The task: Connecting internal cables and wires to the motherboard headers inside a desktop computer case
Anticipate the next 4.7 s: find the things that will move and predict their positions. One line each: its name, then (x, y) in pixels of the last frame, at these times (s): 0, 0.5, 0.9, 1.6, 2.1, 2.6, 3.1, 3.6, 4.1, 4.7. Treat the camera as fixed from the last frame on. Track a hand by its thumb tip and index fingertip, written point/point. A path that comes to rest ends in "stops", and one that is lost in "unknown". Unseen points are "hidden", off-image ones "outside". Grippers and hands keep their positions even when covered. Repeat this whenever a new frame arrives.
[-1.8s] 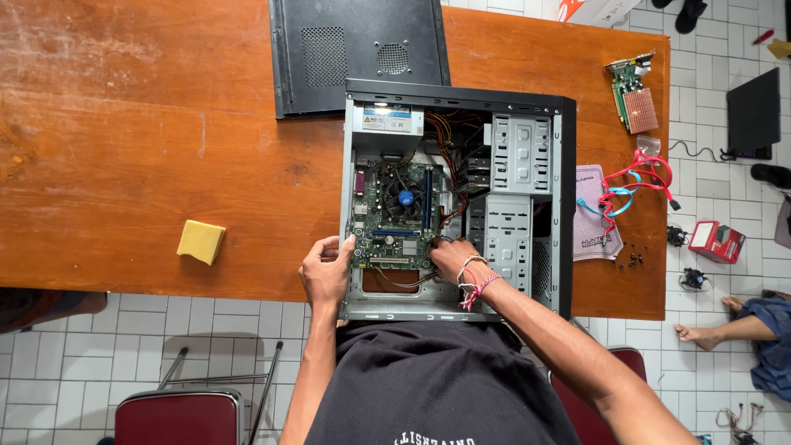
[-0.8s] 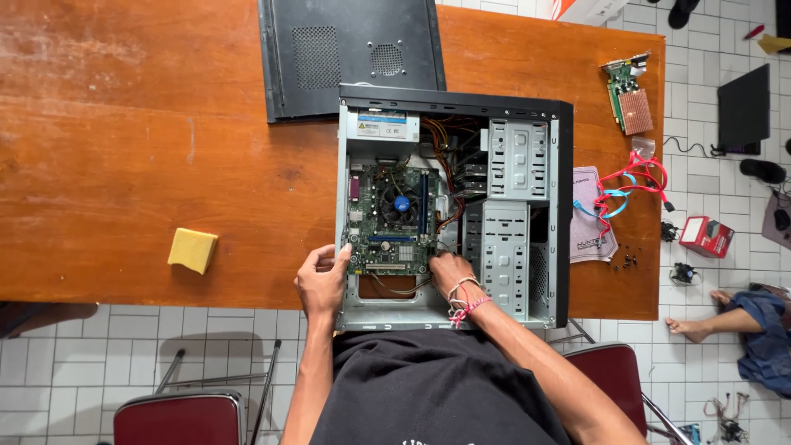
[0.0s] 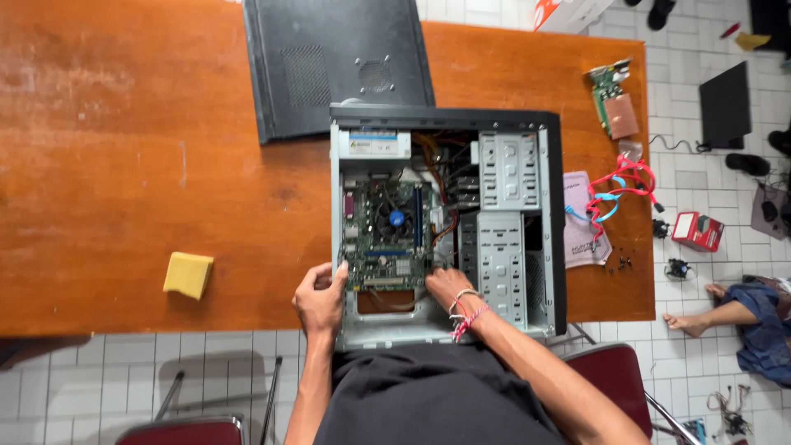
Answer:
thin front-panel connector wires: (429, 282) (432, 289) (434, 288) (433, 289) (434, 271) (444, 275) stops
left hand: (345, 269)/(333, 270) (334, 268)/(326, 254) (399, 269)/(399, 256) (425, 268)/(422, 264) (415, 262)/(421, 257) (424, 268)/(447, 262) (445, 273)/(451, 271) (442, 276)/(446, 264) (439, 280)/(441, 266) (437, 272)/(444, 261)
right hand: (438, 288)/(436, 290) (468, 309)/(462, 301) (433, 311)/(441, 298) (430, 308)/(437, 312) (498, 312)/(482, 297) (521, 310)/(510, 302) (519, 307)/(506, 307) (524, 307)/(508, 311) stops

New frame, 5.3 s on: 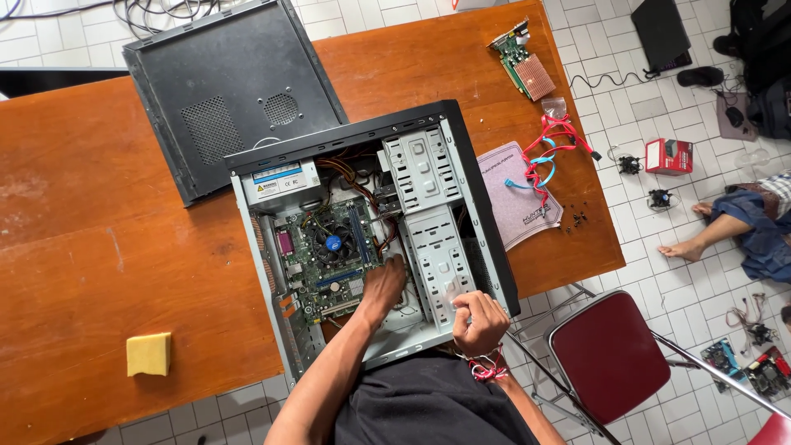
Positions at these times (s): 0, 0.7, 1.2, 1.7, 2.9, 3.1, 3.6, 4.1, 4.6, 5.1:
thin front-panel connector wires: (403, 284) (401, 282) (398, 283) (390, 272) (379, 287) (377, 290) (369, 295) stops
left hand: (393, 274)/(396, 271) (392, 271)/(396, 266) (393, 274)/(394, 272) (381, 248)/(385, 250) (380, 289)/(381, 285) (375, 292)/(377, 289) (362, 298)/(368, 294) (365, 300)/(372, 295) stops
right hand: (469, 300)/(456, 309) (470, 300)/(456, 309) (469, 300)/(456, 308) (440, 289)/(431, 282) (385, 279)/(382, 273) (383, 279)/(379, 277) (377, 287)/(374, 284) (370, 294)/(368, 281) (374, 293)/(373, 283) (369, 300)/(365, 287)

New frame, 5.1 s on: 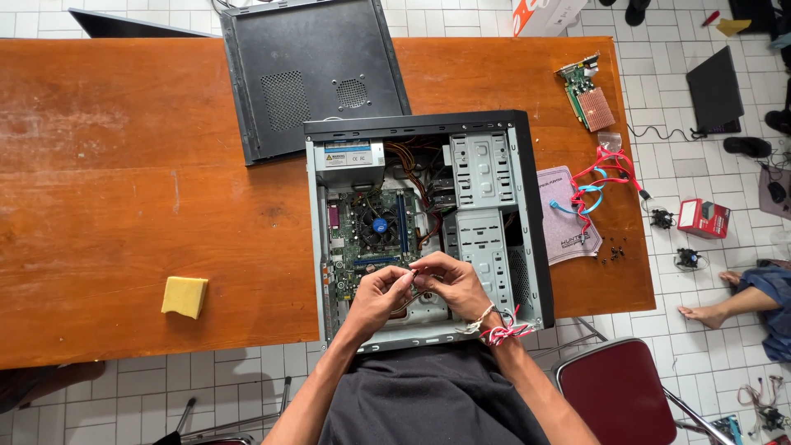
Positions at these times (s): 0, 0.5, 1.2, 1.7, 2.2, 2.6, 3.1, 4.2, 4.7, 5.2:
thin front-panel connector wires: (413, 277) (416, 280) (414, 279) (414, 277) (414, 276) (414, 276) (416, 278) (414, 287) (420, 284) (412, 300)
left hand: (409, 277)/(417, 280) (416, 281)/(419, 278) (410, 274)/(417, 281) (410, 271)/(413, 269) (414, 272)/(419, 273) (413, 271)/(417, 272) (416, 273)/(419, 275) (411, 282)/(415, 281) (410, 291)/(414, 290) (406, 302)/(408, 301)
right hand: (415, 279)/(412, 267) (421, 270)/(418, 269) (418, 273)/(415, 265) (420, 267)/(418, 268) (421, 269)/(418, 260) (422, 264)/(418, 259) (424, 263)/(420, 266) (439, 283)/(420, 274) (454, 276)/(437, 266) (478, 265)/(468, 256)

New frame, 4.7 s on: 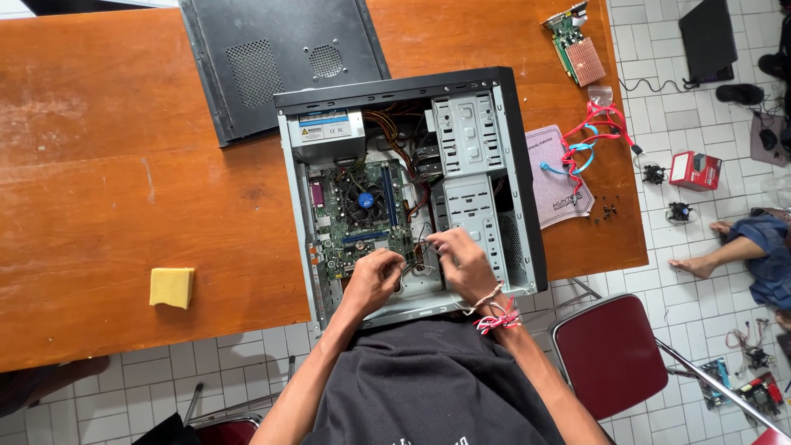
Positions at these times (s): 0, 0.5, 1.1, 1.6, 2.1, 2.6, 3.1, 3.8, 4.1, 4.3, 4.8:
thin front-panel connector wires: (410, 260) (405, 275) (407, 278) (412, 273) (412, 274) (413, 276) (413, 277) (406, 276) (409, 270) (408, 270) (407, 280)
left hand: (401, 267)/(405, 266) (398, 278)/(401, 277) (402, 274)/(404, 273) (409, 272)/(413, 273) (408, 274)/(413, 273) (410, 278)/(415, 276) (414, 282)/(419, 278) (400, 284)/(397, 282) stops
right hand: (445, 249)/(427, 240) (469, 236)/(458, 227) (458, 238)/(448, 235) (421, 271)/(418, 263) (417, 267)/(418, 265) (418, 267)/(417, 266) (415, 267)/(416, 268) (452, 230)/(448, 221) (459, 227)/(455, 218) (459, 227)/(456, 218) (443, 240)/(457, 207)

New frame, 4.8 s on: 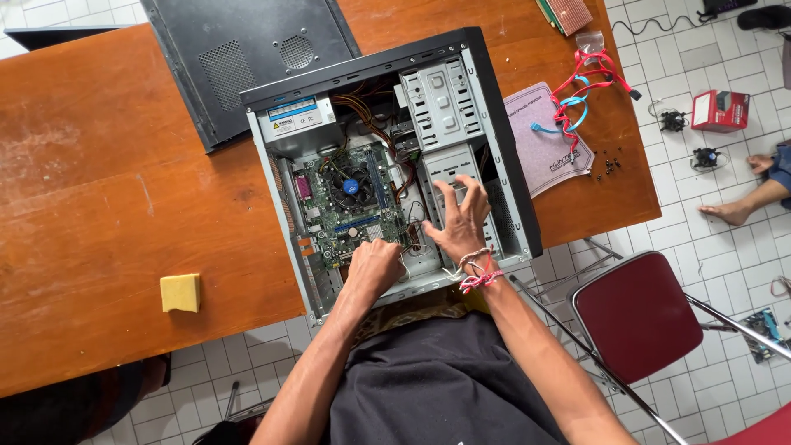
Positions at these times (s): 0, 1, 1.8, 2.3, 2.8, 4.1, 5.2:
thin front-panel connector wires: (403, 262) (406, 260) (405, 254) (403, 252) (404, 251) (407, 246) (409, 248)
left hand: (394, 266)/(392, 263) (401, 264)/(405, 261) (402, 255)/(405, 253) (401, 254)/(403, 253) (400, 255)/(401, 253) (408, 243)/(409, 243) (409, 247)/(410, 242)
right hand: (431, 218)/(439, 182) (440, 214)/(442, 189) (418, 227)/(413, 227) (407, 244)/(405, 244) (412, 234)/(411, 235) stops

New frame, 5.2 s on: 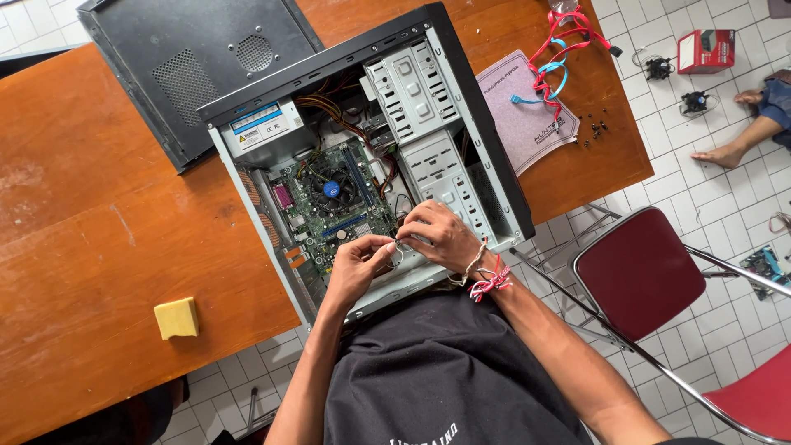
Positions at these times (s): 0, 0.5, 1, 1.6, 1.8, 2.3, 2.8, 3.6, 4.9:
thin front-panel connector wires: (397, 248) (397, 250) (396, 248) (396, 248) (395, 247) (396, 245) (395, 243) (354, 251) (356, 251)
left hand: (397, 248)/(397, 242) (396, 248)/(398, 247) (394, 247)/(397, 247) (391, 245)/(396, 246) (392, 245)/(397, 245) (393, 244)/(398, 244) (391, 243)/(395, 241) (311, 239)/(319, 237) (299, 251)/(301, 250)
right hand: (400, 237)/(400, 237) (401, 238)/(401, 240) (400, 244)/(400, 238) (400, 240)/(398, 238) (400, 240)/(398, 238) (399, 236)/(397, 235) (398, 230)/(395, 228) (391, 226)/(398, 224) (417, 243)/(409, 230)

